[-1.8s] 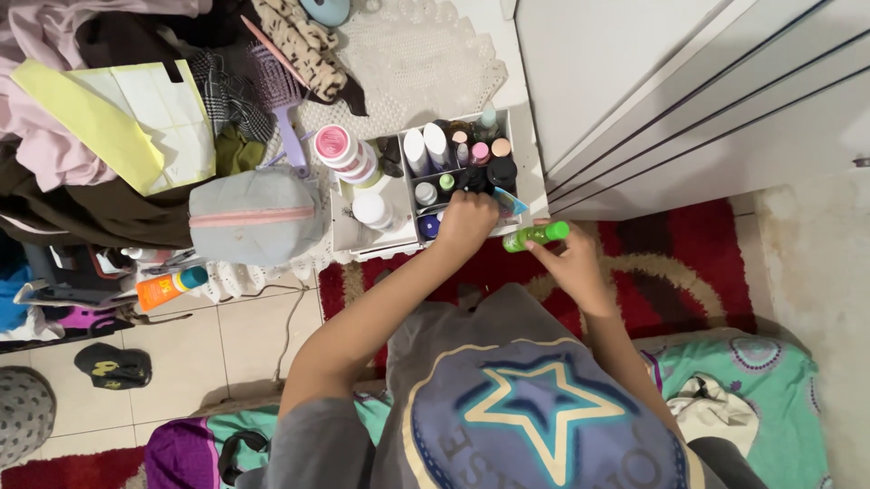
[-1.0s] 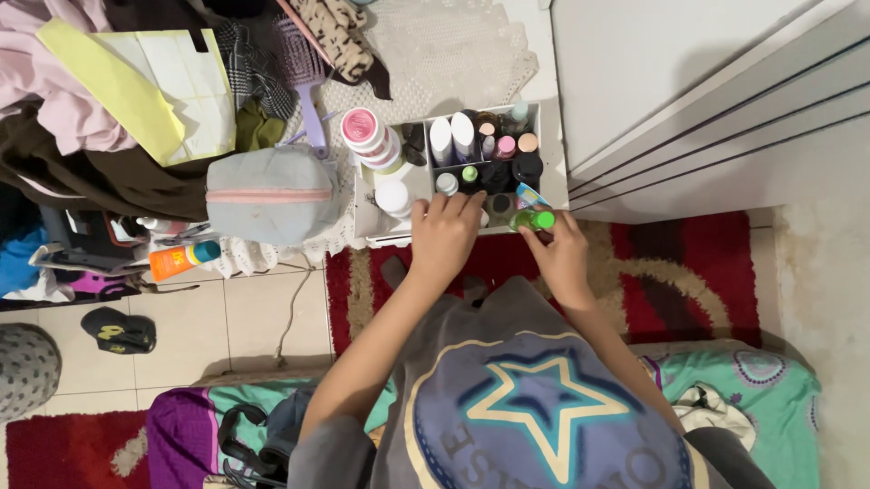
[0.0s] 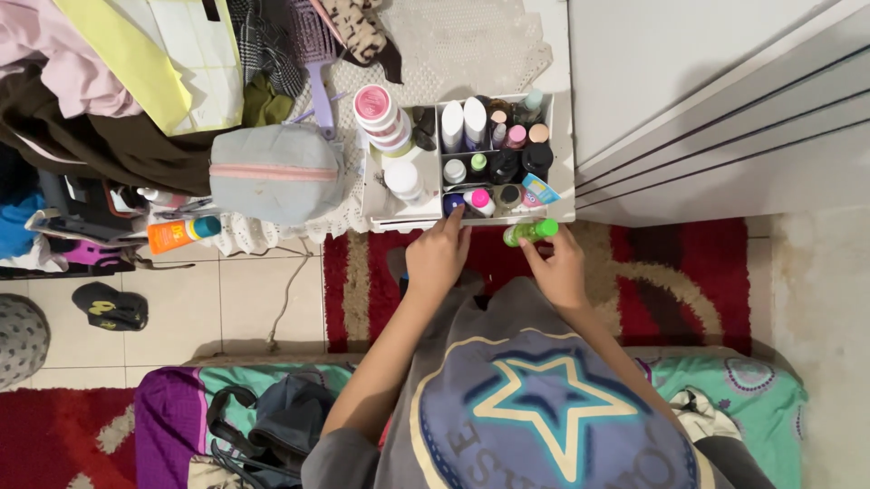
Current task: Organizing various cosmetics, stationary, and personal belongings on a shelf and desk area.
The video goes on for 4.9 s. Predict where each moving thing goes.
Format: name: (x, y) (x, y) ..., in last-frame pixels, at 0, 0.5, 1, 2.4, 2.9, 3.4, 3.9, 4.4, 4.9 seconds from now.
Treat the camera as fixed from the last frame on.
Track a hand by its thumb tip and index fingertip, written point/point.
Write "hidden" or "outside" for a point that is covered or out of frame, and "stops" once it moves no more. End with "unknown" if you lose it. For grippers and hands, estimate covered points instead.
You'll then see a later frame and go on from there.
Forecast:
white cosmetics organizer: (459, 163) (459, 163) (459, 163) (459, 163) (482, 164) (489, 163) (485, 169) (492, 169) (492, 134)
green bottle: (530, 232) (531, 239) (530, 239) (438, 154) (444, 153) (442, 161) (436, 171) (449, 170) (445, 122)
white bottle with pink cap: (480, 201) (480, 201) (480, 201) (480, 201) (480, 201) (499, 196) (499, 195) (514, 198) (516, 167)
left hand: (466, 227)/(459, 205) (478, 224)/(458, 192) (488, 230)/(469, 201) (421, 241)/(380, 199) (391, 188)/(397, 172) (397, 191)/(400, 163) (406, 186)/(401, 162) (401, 190)/(403, 157) (403, 148)/(406, 127)
right hand: (522, 238)/(533, 225) (523, 247)/(534, 230) (520, 248)/(532, 228) (442, 176)/(439, 141) (595, 181)/(594, 165) (564, 182)/(559, 153) (551, 187)/(547, 169) (559, 185)/(557, 173) (574, 150)/(574, 151)

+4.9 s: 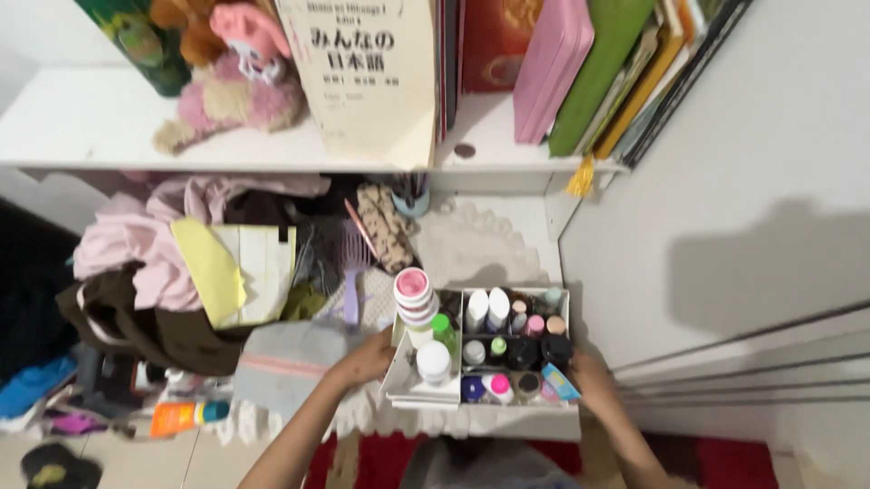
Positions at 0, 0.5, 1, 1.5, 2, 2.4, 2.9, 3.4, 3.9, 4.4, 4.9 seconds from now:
white cosmetics organizer: (483, 348) (484, 311) (488, 271) (488, 228) (489, 220) (487, 220) (490, 216) (486, 223) (488, 230) stops
green bottle: (443, 331) (451, 279) (456, 225) (460, 177) (462, 164) (465, 163) (465, 169) (462, 175) (462, 175) hidden hidden
white bottle with pink cap: (499, 388) (495, 353) (496, 304) (499, 253) (501, 239) stops
white lace doily: (473, 255) (473, 255) (473, 255) (473, 255) (473, 255) (473, 255) (473, 255) (461, 343) (464, 346) (461, 331) (460, 342)
left hand: (403, 351)/(410, 330) (411, 305)/(414, 290) (427, 255)/(424, 257) (430, 209)/(431, 212) (435, 199)/(433, 204) (440, 196)/(435, 197) (428, 199)/(428, 199) (423, 225)/(422, 227) (471, 301)/(464, 281) (533, 382)/(532, 379) (531, 402)/(536, 395)
right hand: (561, 365)/(562, 365) (555, 339)/(563, 331) (560, 298)/(564, 290) (561, 249)/(561, 244) (555, 231)/(555, 230) (557, 230)/(554, 231) (569, 252)/(568, 242) (507, 302)/(530, 286) (535, 317)/(552, 303) (528, 313)/(539, 293) (534, 303)/(546, 282)

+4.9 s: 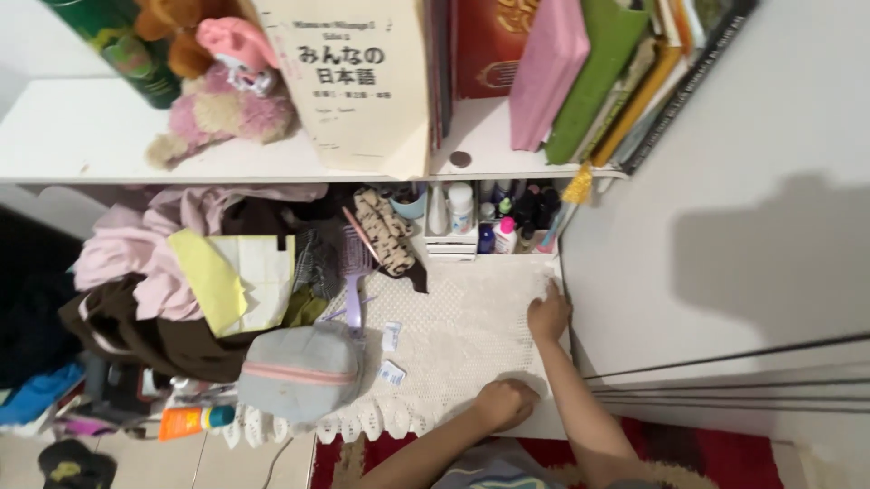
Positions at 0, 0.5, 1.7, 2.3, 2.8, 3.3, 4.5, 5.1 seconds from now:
white lace doily: (455, 342) (456, 341) (428, 336) stops
blue cup of pens and scissors: (409, 202) (409, 202) (397, 200) (381, 236) (449, 320) (471, 325) (439, 329) (439, 329)
leopard print headband: (383, 232) (383, 232) (351, 219) (344, 237) (344, 240) (354, 246) (379, 410) (357, 477)
left hand: (532, 406)/(537, 398) (535, 425)/(544, 382) (332, 230)/(334, 219) (335, 256)/(328, 235) (366, 312)/(364, 272) (362, 257)/(372, 241) (356, 405)/(361, 379) (356, 476)/(357, 450)
right hand: (538, 298)/(551, 275) (545, 293)/(551, 291) (387, 203)/(391, 188) (374, 237)/(376, 231) (440, 338)/(444, 332) (465, 350)/(475, 354) (369, 425)/(391, 391) (358, 486)/(373, 467)

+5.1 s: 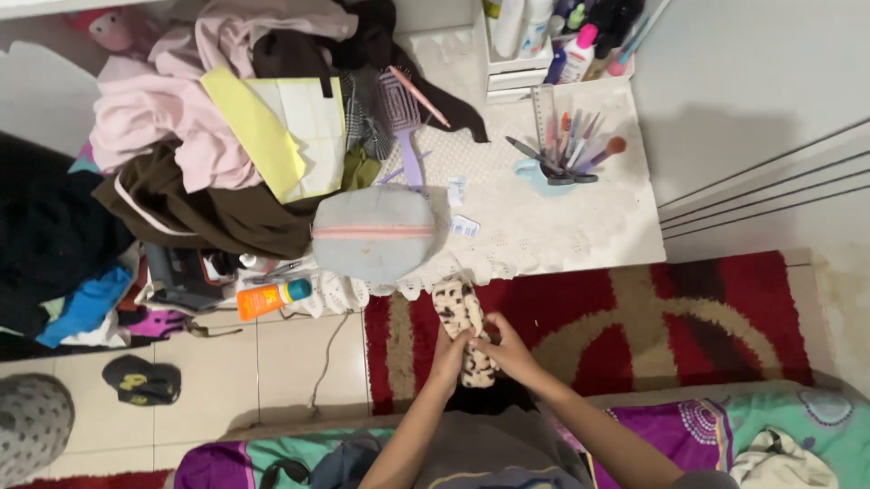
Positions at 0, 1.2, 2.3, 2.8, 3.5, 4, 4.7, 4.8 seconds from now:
leopard print headband: (465, 331) (641, 205) stops
small white sachet: (455, 192) (455, 192) (455, 192) (455, 192) hidden hidden (552, 63) (567, 66)
left hand: (471, 329)/(457, 310) (536, 230)/(524, 209) (513, 200)/(504, 184) (492, 247)/(489, 234) (473, 182)/(461, 168) (466, 176)/(461, 162) (566, 43)/(564, 37) (572, 44)/(573, 37)
right hand: (471, 338)/(476, 321) (602, 202)/(602, 191) (795, 282)/(782, 287) (547, 327)/(544, 323) (483, 227)/(484, 215) outside (576, 50)/(566, 45) (586, 47)/(580, 40)

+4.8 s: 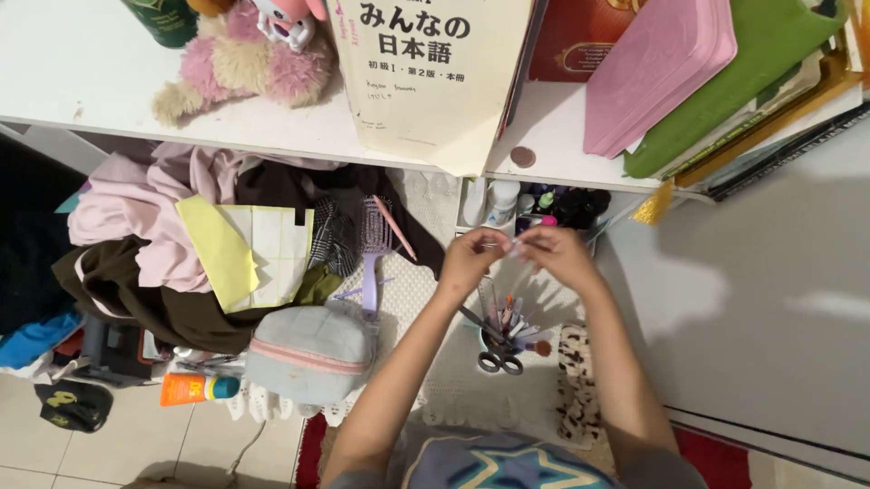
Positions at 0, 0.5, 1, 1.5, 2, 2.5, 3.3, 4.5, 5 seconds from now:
white cosmetics organizer: (530, 215) (530, 215) (530, 215) (530, 215) (507, 238) (507, 233) (483, 200) stops
gray pouch with pink zipper: (309, 355) (309, 355) (309, 355) (309, 355) (309, 355) (309, 355) (325, 350) (326, 371) (345, 368)
thin purple makeup brush: (353, 293) (353, 293) (353, 293) (353, 293) (353, 293) (353, 293) (353, 293) (353, 290) (406, 321)
left hand: (504, 249)/(507, 241) (422, 273)/(423, 260) (351, 308)/(354, 295) (297, 270)/(303, 261) (429, 220)/(441, 220) (429, 211)/(439, 209) (321, 350)/(318, 307) (293, 377)/(297, 363) (292, 370)/(293, 349)
right hand: (521, 249)/(517, 239) (552, 154)/(561, 140) (506, 146)/(520, 126) (511, 251)/(517, 240) (545, 267)/(539, 272) (551, 246)/(538, 251) (346, 278)/(366, 262) (360, 297)/(362, 297) (392, 354)/(390, 345)

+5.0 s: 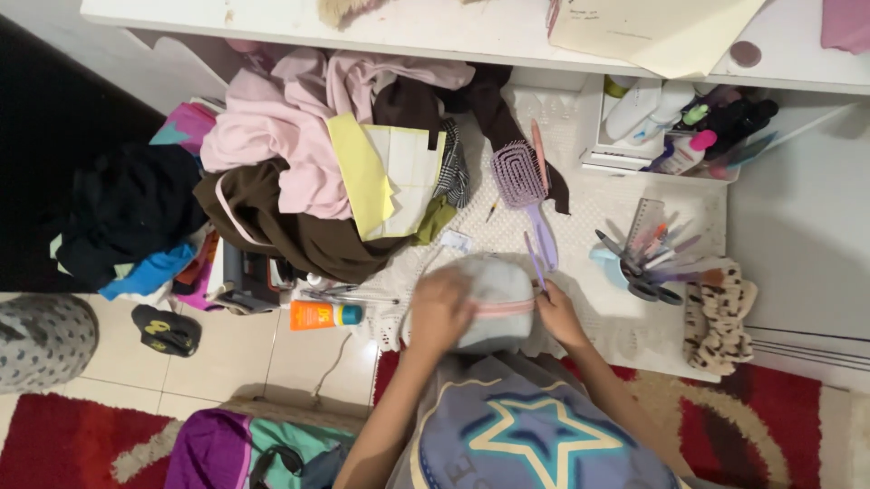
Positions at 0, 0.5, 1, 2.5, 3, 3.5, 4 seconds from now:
gray pouch with pink zipper: (476, 304) (481, 307) (485, 316) (475, 325) (465, 317) (468, 324) (469, 325)
thin purple makeup brush: (534, 261) (534, 277) (537, 281) (389, 371) (486, 350) (478, 329) (460, 331)
left hand: (473, 302)/(470, 281) (412, 315)/(417, 303) (395, 294)/(403, 302) (409, 336)/(412, 316) (416, 321)/(413, 310) (456, 345)/(453, 334) (458, 338)/(455, 326)
right hand: (538, 293)/(532, 283) (527, 301)/(531, 277) (521, 302)/(532, 280) (412, 319)/(408, 320) (517, 319)/(503, 314) (510, 315)/(509, 308) (476, 320)/(489, 314)

